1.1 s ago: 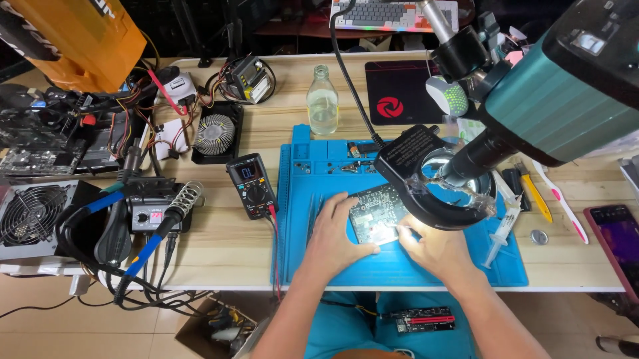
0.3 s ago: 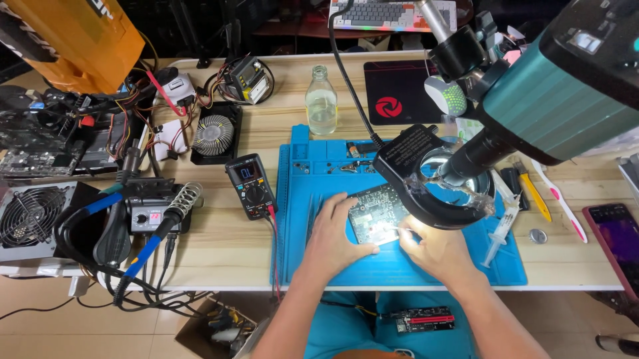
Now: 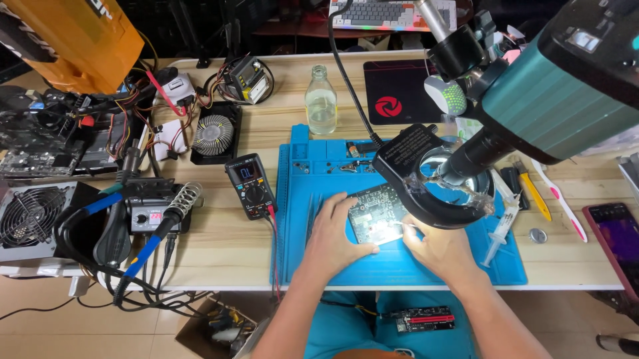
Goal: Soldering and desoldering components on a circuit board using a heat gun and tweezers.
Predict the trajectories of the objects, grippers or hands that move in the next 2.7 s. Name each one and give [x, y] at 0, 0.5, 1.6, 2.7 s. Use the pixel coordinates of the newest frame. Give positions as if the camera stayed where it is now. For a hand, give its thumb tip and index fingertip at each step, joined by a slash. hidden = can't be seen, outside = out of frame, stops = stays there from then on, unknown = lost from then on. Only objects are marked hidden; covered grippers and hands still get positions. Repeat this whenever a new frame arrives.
left hand: [373, 252]/[356, 202] [375, 255]/[357, 204] [380, 257]/[358, 207] [300, 214]/[300, 201]
right hand: [420, 218]/[410, 224] [410, 218]/[405, 224] [411, 213]/[403, 220] [425, 226]/[421, 214]

